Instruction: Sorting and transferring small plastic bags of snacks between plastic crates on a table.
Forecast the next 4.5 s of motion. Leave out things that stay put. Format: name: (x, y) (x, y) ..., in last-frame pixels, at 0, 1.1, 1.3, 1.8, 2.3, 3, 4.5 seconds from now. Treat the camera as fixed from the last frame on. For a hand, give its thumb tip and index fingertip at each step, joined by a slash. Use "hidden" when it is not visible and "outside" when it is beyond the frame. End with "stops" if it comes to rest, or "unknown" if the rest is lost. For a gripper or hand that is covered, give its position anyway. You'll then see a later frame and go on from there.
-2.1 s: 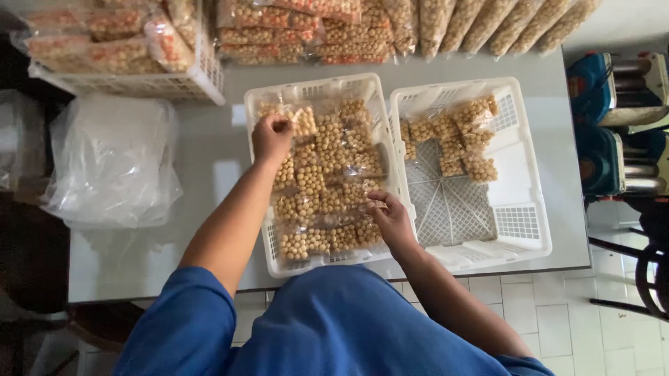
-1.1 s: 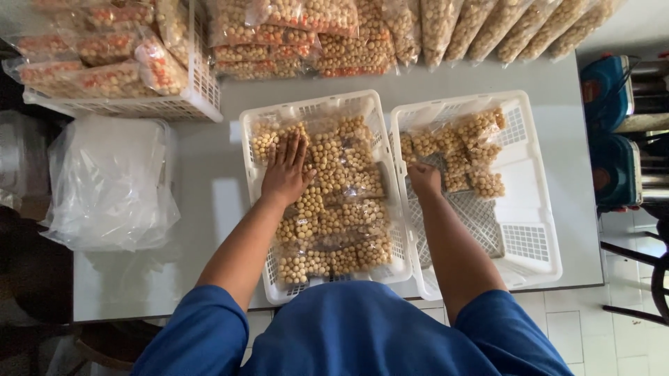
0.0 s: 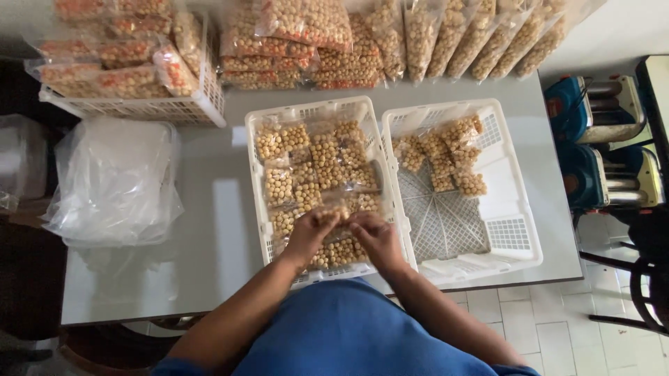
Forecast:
small clear bag of round snacks: (343, 209) (340, 222) (348, 216) (340, 225) (337, 223) (314, 194) (318, 131)
left hand: (342, 217)/(335, 222) (345, 250)/(339, 227) (350, 251)/(343, 229) (338, 237)/(335, 236) (339, 236)/(334, 242) (319, 205)/(312, 208) (333, 162)/(329, 135)
right hand: (346, 228)/(346, 230) (331, 239)/(339, 226) (343, 221)/(339, 242) (326, 232)/(336, 244) (330, 232)/(342, 244) (352, 228)/(352, 222) (411, 168)/(412, 164)

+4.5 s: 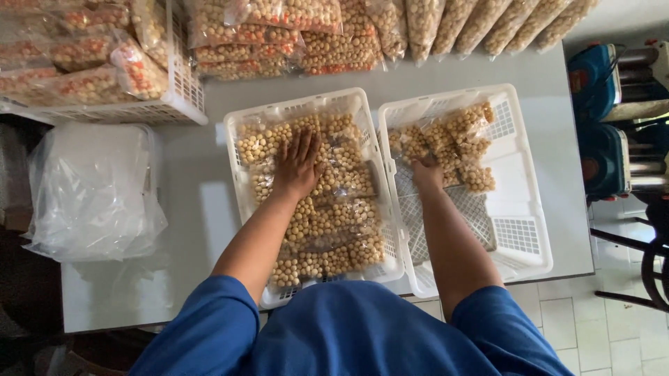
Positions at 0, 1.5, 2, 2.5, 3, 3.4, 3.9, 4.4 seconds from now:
small clear bag of round snacks: (416, 148) (438, 182) (375, 227) (338, 266) (338, 263) (330, 248) (336, 263) (330, 259)
left hand: (324, 163)/(318, 133) (326, 196)/(326, 167) (365, 237)/(365, 221) (331, 262)/(333, 271) (344, 276)/(335, 276) (335, 264)/(330, 264) (337, 264)/(330, 247) (340, 269)/(326, 265)
right hand: (411, 162)/(413, 157) (447, 179)/(441, 170) (374, 218)/(369, 214) (332, 269)/(340, 266) (340, 265)/(345, 262) (332, 268)/(337, 249) (336, 264)/(333, 249) (323, 271)/(337, 271)

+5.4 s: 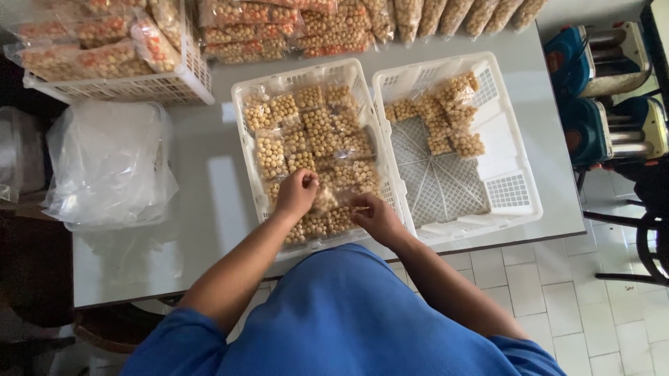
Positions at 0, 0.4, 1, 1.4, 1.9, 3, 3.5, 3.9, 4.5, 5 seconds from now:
small clear bag of round snacks: (324, 196) (332, 215) (312, 166) (328, 171) stops
small clear bag of round snacks: (468, 145) (468, 145) (468, 145) (468, 145) (468, 160) (327, 212) (325, 201) (338, 205) (354, 206) (355, 214)
left hand: (318, 183)/(317, 180) (323, 214)/(319, 209) (326, 171)/(317, 160) (345, 196)/(341, 165) (345, 199)/(342, 166) (333, 218)/(323, 212) (331, 215)/(320, 225) (346, 223)/(332, 227) (362, 223)/(350, 226) (361, 222)/(349, 228)
right hand: (352, 215)/(353, 199) (360, 211)/(358, 200) (419, 166)/(418, 162) (464, 152)/(468, 149) (471, 167)/(474, 171) (342, 213)/(337, 209) (331, 211)/(341, 212) (343, 205)/(352, 216) (355, 217)/(360, 210) (356, 223)/(359, 214)

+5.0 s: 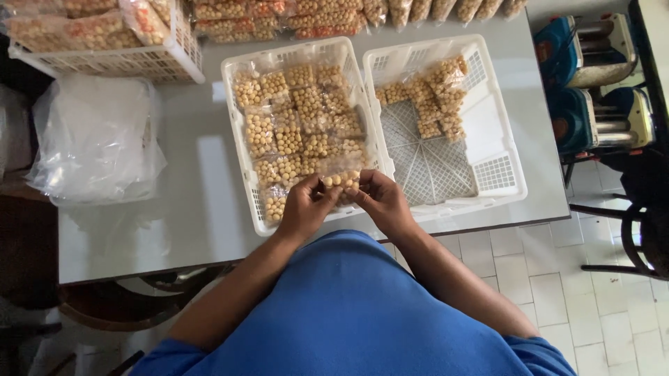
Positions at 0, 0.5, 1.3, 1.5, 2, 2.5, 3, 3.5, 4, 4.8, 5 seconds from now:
small clear bag of round snacks: (341, 175) (326, 167) (326, 190) (330, 192) (334, 193) (334, 193) (334, 193) hidden hidden hidden hidden
small clear bag of round snacks: (453, 127) (453, 127) (453, 127) (453, 127) (455, 130) (449, 148) (389, 151) (333, 175) (304, 185) (292, 177) (284, 193)
left hand: (347, 188)/(336, 195) (329, 180)/(320, 179) (345, 217)/(337, 193) (342, 218)/(335, 200) (348, 217)/(337, 197) (343, 202)/(325, 177) (372, 167)/(385, 175) (346, 183)/(338, 181) (302, 188)/(302, 184) (288, 185)/(283, 183) (286, 197)/(275, 183)
right hand: (343, 189)/(346, 182) (361, 175)/(362, 164) (421, 167)/(421, 164) (424, 164)/(426, 158) (460, 138)/(463, 137) (457, 149)/(458, 150) (420, 158)/(408, 162) (347, 182)/(349, 177) (300, 184)/(311, 190) (306, 181)/(305, 170) (323, 168)/(321, 162)

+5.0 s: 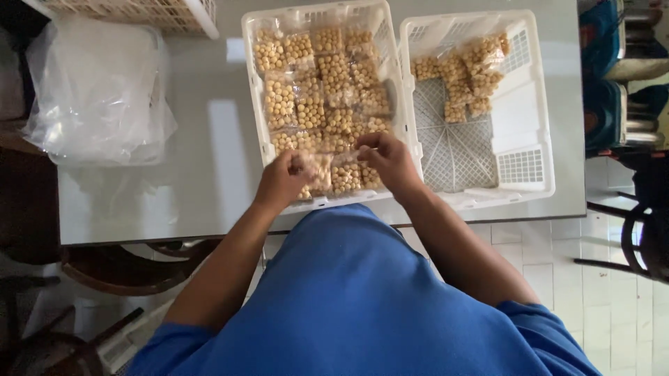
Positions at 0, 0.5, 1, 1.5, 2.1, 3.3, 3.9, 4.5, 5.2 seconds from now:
small clear bag of round snacks: (309, 169) (320, 178) (321, 178) (321, 178) (321, 178) hidden hidden hidden hidden
small clear bag of round snacks: (456, 111) (456, 111) (456, 111) (451, 112) (448, 109) (331, 172) (327, 173) (380, 169) (379, 171)
left hand: (313, 175)/(301, 158) (325, 182)/(322, 176) (321, 182)/(319, 177) (323, 185)/(322, 177) (339, 183)/(335, 167) (328, 196)/(323, 187) (329, 193)/(321, 188) (326, 187)/(324, 171) (344, 179)/(346, 173)
right hand: (359, 148)/(356, 142) (436, 136)/(433, 131) (454, 123)/(456, 114) (453, 127)/(446, 128) (445, 144)/(440, 131) (328, 185)/(337, 189) (331, 185)/(340, 182) (390, 169)/(395, 152) (413, 140)/(409, 131)

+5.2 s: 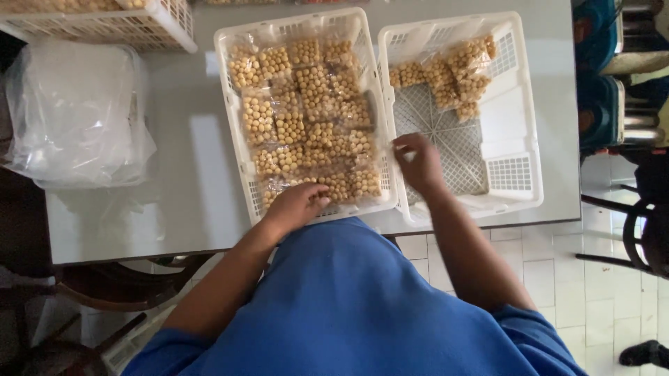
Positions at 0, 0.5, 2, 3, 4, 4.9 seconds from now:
small clear bag of round snacks: (471, 59) (463, 60) (377, 152) (298, 199) (304, 192) (302, 192)
left hand: (324, 197)/(328, 189) (319, 195)/(321, 185) (322, 202)/(324, 191) (300, 216)/(293, 215) stops
right hand: (397, 151)/(393, 141) (449, 85)/(453, 66) (383, 160)/(384, 162) (294, 208)/(307, 212) (289, 208)/(312, 213) (299, 210)/(313, 210)

